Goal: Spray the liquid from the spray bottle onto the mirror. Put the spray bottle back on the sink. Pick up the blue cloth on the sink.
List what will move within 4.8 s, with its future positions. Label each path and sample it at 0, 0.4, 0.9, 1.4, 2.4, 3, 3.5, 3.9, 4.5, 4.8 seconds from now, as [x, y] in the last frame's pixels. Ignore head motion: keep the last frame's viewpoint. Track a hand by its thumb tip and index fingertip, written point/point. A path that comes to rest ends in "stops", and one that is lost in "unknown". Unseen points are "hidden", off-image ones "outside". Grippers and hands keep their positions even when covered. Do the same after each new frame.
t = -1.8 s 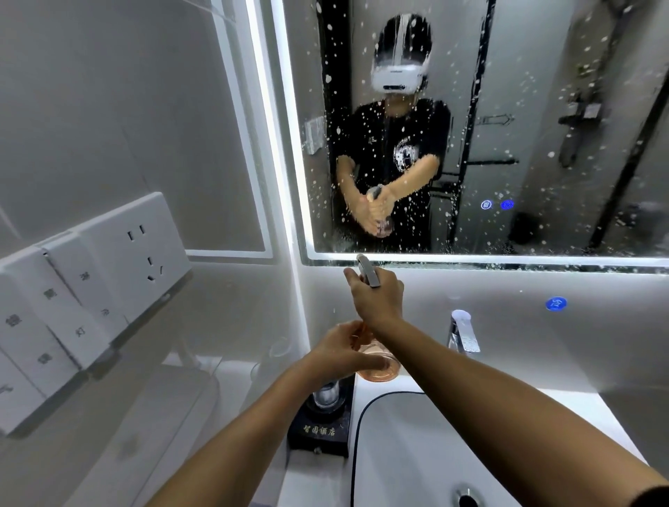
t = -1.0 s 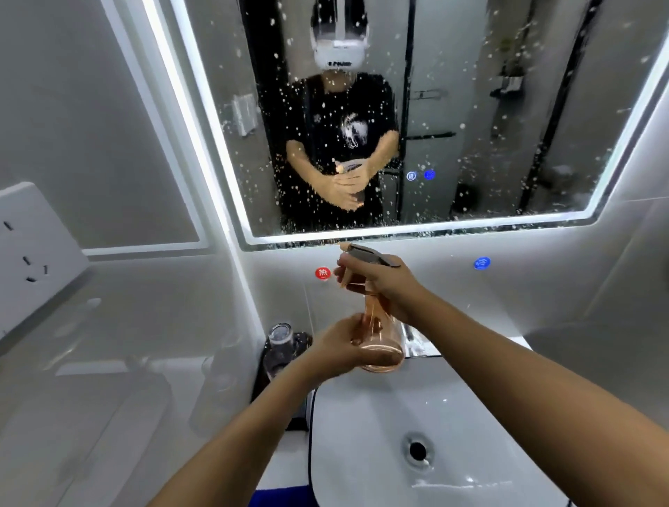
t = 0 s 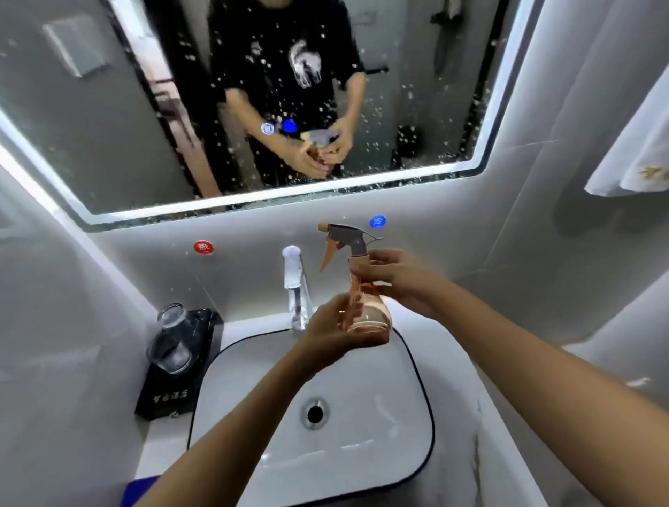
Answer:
orange spray bottle: [364, 293] [433, 311] [469, 355] [466, 392] [472, 409] [458, 407] stops
folded blue cloth: [138, 491] [138, 491] [138, 491] [138, 491] [138, 491] [138, 491] [138, 491] [138, 491] outside outside
left hand: [384, 340]/[368, 301] [457, 346]/[435, 319] [490, 387]/[472, 354] [473, 396]/[477, 387] [498, 430]/[476, 397] [385, 422]/[357, 392] outside outside outside outside
right hand: [351, 269]/[347, 266] [427, 290]/[421, 285] [467, 340]/[461, 331] [466, 387]/[460, 370] [489, 397]/[488, 363] [405, 375]/[399, 339] [215, 477]/[204, 438] outside/[104, 492] outside/[151, 473] outside/[163, 473]

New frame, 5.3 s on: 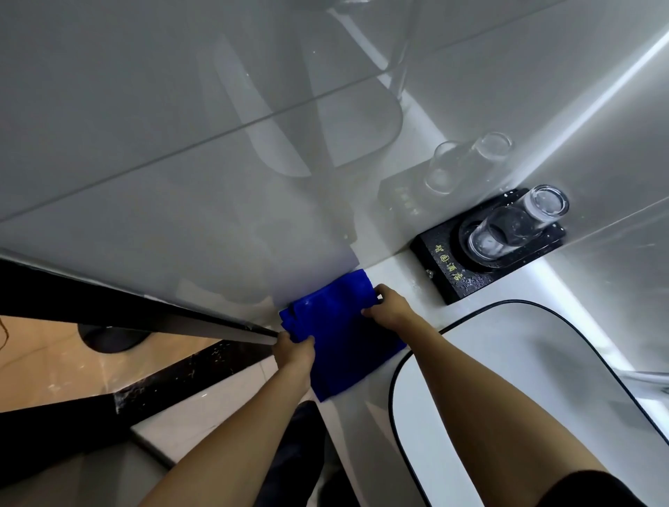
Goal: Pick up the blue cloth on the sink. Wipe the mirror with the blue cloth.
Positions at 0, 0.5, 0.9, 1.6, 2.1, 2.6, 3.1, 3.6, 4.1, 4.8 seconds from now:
folded blue cloth: [340, 332] [345, 320] [374, 301] outside hidden hidden hidden hidden hidden hidden
left hand: [312, 340]/[298, 334] [317, 325]/[298, 304] [340, 311]/[333, 288] unknown
right hand: [366, 310]/[371, 294] [371, 306]/[373, 283] [424, 311]/[422, 279] unknown

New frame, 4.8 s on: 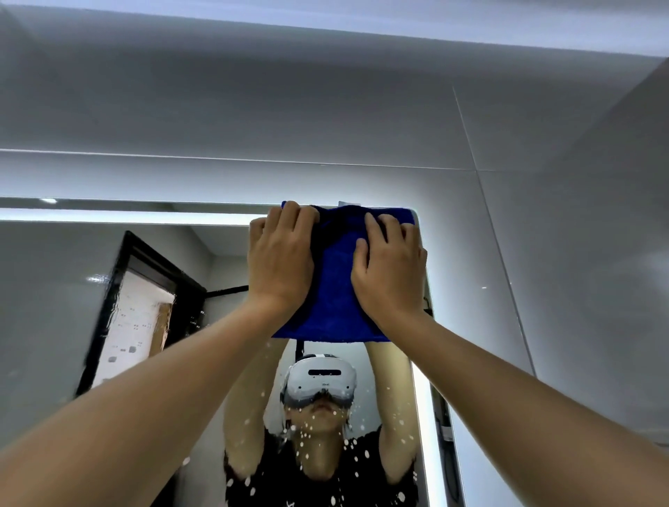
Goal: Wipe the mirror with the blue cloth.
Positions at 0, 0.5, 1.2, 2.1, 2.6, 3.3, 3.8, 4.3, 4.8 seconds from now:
folded blue cloth: [345, 274] [341, 275] [343, 275] [344, 275] [348, 276] [346, 284] [315, 283] [263, 285] [192, 283]
left hand: [296, 240]/[308, 224] [324, 258]/[330, 224] [330, 246]/[326, 206] [331, 243]/[327, 205] [336, 249]/[331, 209] [333, 256]/[330, 215] [302, 254]/[300, 212] [247, 256]/[249, 213] [172, 256]/[179, 213]
right hand: [363, 240]/[371, 215] [342, 244]/[356, 204] [340, 253]/[352, 207] [345, 252]/[352, 210] [349, 255]/[357, 214] [346, 264]/[355, 221] [314, 261]/[325, 216] [260, 262]/[275, 216] [185, 260]/[203, 215]

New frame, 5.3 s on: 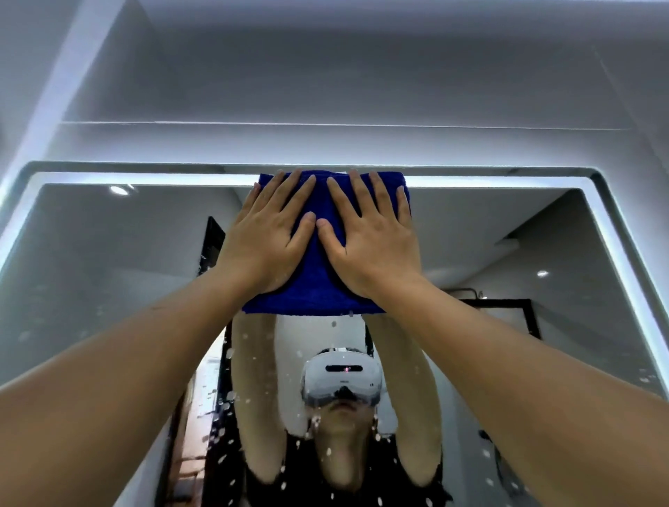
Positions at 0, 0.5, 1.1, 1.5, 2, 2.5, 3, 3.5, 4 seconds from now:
folded blue cloth: [326, 244] [256, 246] [182, 247] [148, 245] [110, 245] [83, 243] [72, 251] [46, 299] [28, 349]
left hand: [311, 213]/[309, 171] [235, 214]/[240, 174] [156, 216]/[166, 175] [120, 215]/[133, 174] [77, 214]/[97, 174] [45, 211]/[70, 174] [37, 221]/[59, 183] [11, 269]/[40, 225] outside/[22, 266]
right hand: [322, 217]/[335, 173] [247, 221]/[265, 174] [168, 221]/[189, 175] [129, 221]/[153, 175] [88, 220]/[116, 175] [59, 219]/[88, 173] [47, 229]/[77, 182] [23, 278]/[62, 227] [9, 329]/[54, 272]

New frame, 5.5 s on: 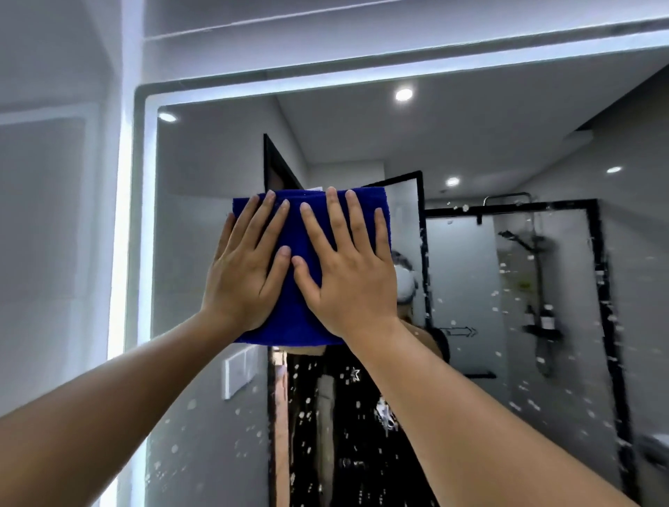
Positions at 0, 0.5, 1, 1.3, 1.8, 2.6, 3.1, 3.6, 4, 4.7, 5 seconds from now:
folded blue cloth: [309, 267] [381, 266] [453, 262] [490, 259] [578, 256] outside outside outside outside outside outside
left hand: [283, 245]/[280, 202] [357, 243]/[351, 199] [432, 238]/[421, 193] [471, 238]/[458, 191] [557, 233]/[541, 184] outside/[662, 167] outside outside outside outside outside
right hand: [302, 253]/[315, 203] [376, 253]/[388, 199] [448, 249]/[458, 194] [489, 246]/[497, 190] [575, 241]/[577, 185] outside outside outside outside outside outside

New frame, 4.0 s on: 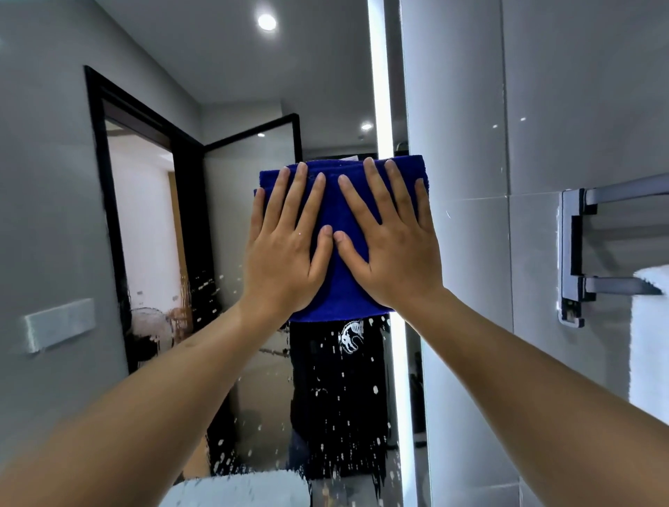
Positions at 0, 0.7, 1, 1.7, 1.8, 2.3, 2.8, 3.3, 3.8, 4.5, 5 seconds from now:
folded blue cloth: [343, 239] [349, 299] [349, 305] [325, 309] [311, 312] [230, 320] [139, 332] [34, 345] outside outside outside
left hand: [324, 223]/[314, 174] [330, 287]/[320, 239] [330, 294]/[320, 246] [304, 298]/[295, 250] [292, 299]/[283, 251] [211, 308]/[202, 259] [118, 319]/[111, 271] [17, 333]/[8, 285] outside outside outside
right hand: [342, 226]/[350, 174] [347, 288]/[355, 237] [347, 294]/[356, 244] [320, 297]/[330, 246] [309, 299]/[319, 248] [229, 310]/[238, 258] [136, 322]/[146, 270] [24, 335]/[44, 284] outside outside outside

